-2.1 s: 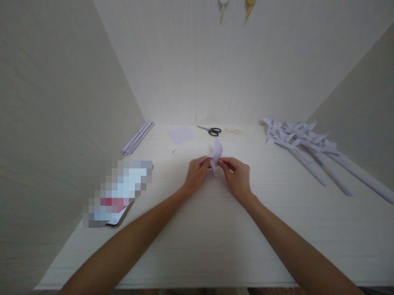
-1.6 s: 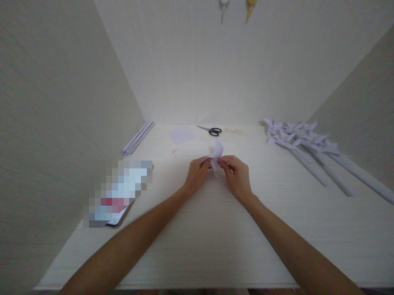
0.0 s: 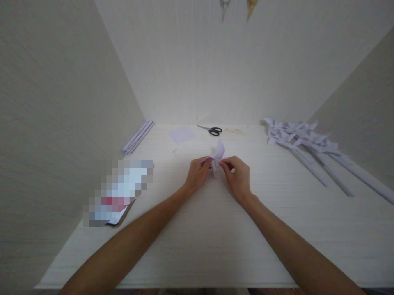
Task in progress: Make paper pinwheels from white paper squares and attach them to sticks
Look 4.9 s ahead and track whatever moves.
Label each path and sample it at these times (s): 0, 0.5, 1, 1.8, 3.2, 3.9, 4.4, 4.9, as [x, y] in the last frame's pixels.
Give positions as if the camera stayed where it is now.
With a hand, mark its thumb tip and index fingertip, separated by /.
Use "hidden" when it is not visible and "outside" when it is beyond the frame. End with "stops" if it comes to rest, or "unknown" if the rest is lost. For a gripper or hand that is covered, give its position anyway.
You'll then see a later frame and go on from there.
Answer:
left hand: [212, 157]/[218, 165] [212, 158]/[218, 166] [213, 158]/[217, 168] [216, 160]/[223, 160] [219, 164]/[224, 160] [216, 167]/[219, 169] stops

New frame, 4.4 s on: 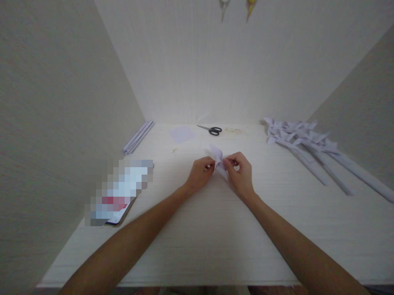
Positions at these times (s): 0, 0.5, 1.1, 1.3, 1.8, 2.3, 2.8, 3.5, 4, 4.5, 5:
left hand: [214, 167]/[220, 171] [217, 168]/[221, 172] [220, 164]/[222, 170] [219, 165]/[222, 171] [213, 164]/[219, 167] [210, 161]/[215, 162] [214, 162]/[213, 165] [216, 161]/[216, 158] stops
right hand: [227, 160]/[225, 164] [224, 161]/[225, 167] [221, 163]/[223, 169] [221, 164]/[223, 169] [238, 153]/[236, 148] [227, 158]/[225, 153] [224, 161]/[223, 153] stops

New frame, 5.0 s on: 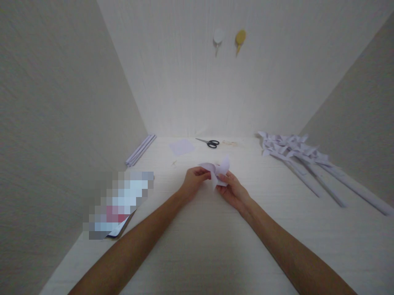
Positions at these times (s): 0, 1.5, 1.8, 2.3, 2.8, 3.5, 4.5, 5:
white paper pinwheel head: [216, 172] [222, 167] [222, 167] [220, 170] [219, 169] [218, 169] [233, 164] [230, 166]
rolled white paper stick: hidden hidden hidden hidden hidden [141, 146] [211, 177] [214, 188]
left hand: [212, 175]/[212, 173] [212, 172]/[211, 171] [212, 170]/[211, 172] [159, 148]/[159, 148] [144, 149]/[144, 149] [146, 148]/[145, 148] [215, 179]/[217, 173] [220, 178]/[222, 178]
right hand: [219, 175]/[218, 168] [224, 170]/[224, 165] [225, 170]/[224, 165] [222, 171]/[222, 165] [221, 171]/[220, 164] [221, 172]/[219, 165] [234, 166]/[236, 164] [232, 167]/[233, 164]

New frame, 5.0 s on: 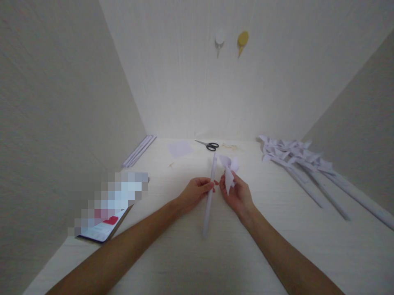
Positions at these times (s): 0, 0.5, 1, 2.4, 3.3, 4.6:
white paper pinwheel head: [228, 171] [231, 169] [230, 169] [222, 173] [219, 173] [218, 175]
rolled white paper stick: [210, 193] [209, 197] [204, 208] [205, 222] [205, 220] [207, 213]
left hand: [217, 183]/[219, 184] [214, 179]/[218, 183] [213, 189]/[214, 173] [216, 182]/[221, 176] stops
right hand: [230, 172]/[232, 169] [231, 173]/[233, 170] [230, 173]/[232, 169] [224, 174]/[223, 169] [221, 175]/[220, 168] [220, 175]/[220, 168]

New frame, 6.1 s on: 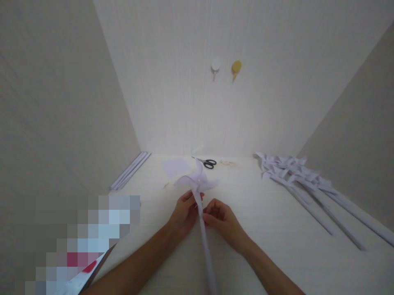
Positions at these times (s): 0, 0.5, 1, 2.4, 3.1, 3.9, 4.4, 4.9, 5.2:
white paper pinwheel head: [197, 180] [206, 174] [197, 170] [204, 159] [193, 164] [372, 176] [360, 200] [345, 197] [337, 195]
rolled white paper stick: [204, 234] [210, 233] [206, 222] [210, 209] [208, 210] outside outside outside outside
left hand: [202, 195]/[200, 194] [209, 199]/[213, 196] [204, 195]/[206, 199] [210, 202]/[210, 204] [201, 193]/[204, 196] [207, 201]/[208, 197] stops
right hand: [204, 217]/[209, 215] [208, 212]/[214, 212] [203, 219]/[211, 218] [206, 215]/[214, 219] [209, 209]/[211, 210] outside outside unknown

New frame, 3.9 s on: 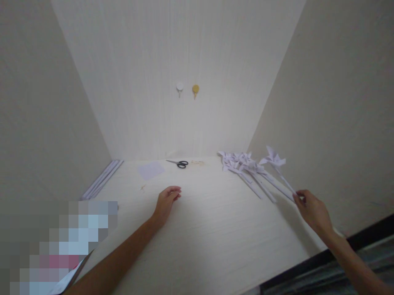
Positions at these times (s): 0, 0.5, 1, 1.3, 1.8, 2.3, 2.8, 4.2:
white paper pinwheel head: [273, 159] [273, 175] [266, 174] [262, 174] stops
rolled white paper stick: [291, 188] [292, 200] [287, 196] [285, 194] [285, 203] hidden hidden hidden
left hand: [179, 192]/[180, 189] [180, 192]/[181, 189] [180, 192]/[181, 191] [180, 192]/[181, 190] [181, 194]/[179, 198] [180, 194]/[178, 198] [181, 194]/[177, 196] [150, 176]/[148, 176]
right hand: [293, 195]/[295, 195] [295, 206]/[295, 206] unknown

